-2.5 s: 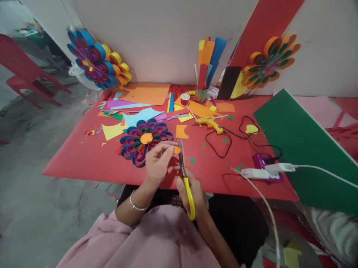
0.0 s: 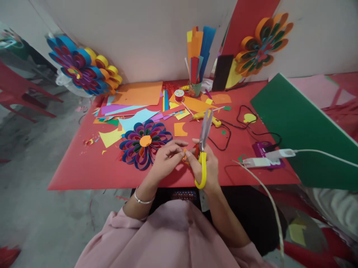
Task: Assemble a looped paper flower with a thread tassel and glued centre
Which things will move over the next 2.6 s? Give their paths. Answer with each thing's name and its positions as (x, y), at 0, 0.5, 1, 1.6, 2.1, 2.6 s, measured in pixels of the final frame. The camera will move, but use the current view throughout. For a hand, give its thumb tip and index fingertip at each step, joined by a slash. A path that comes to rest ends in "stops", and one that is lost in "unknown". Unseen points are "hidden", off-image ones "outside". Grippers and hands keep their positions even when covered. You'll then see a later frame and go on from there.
yellow-handled scissors: (202, 151) (202, 150) (189, 174) stops
small orange paper circle: (185, 154) (183, 153) (175, 147) (180, 152) stops
left hand: (185, 153)/(185, 159) (180, 152)/(181, 156) (173, 148)/(172, 151) (179, 151)/(177, 157) stops
right hand: (187, 151)/(192, 141) (184, 149)/(191, 139) (179, 175)/(176, 165) (178, 174)/(176, 171) stops

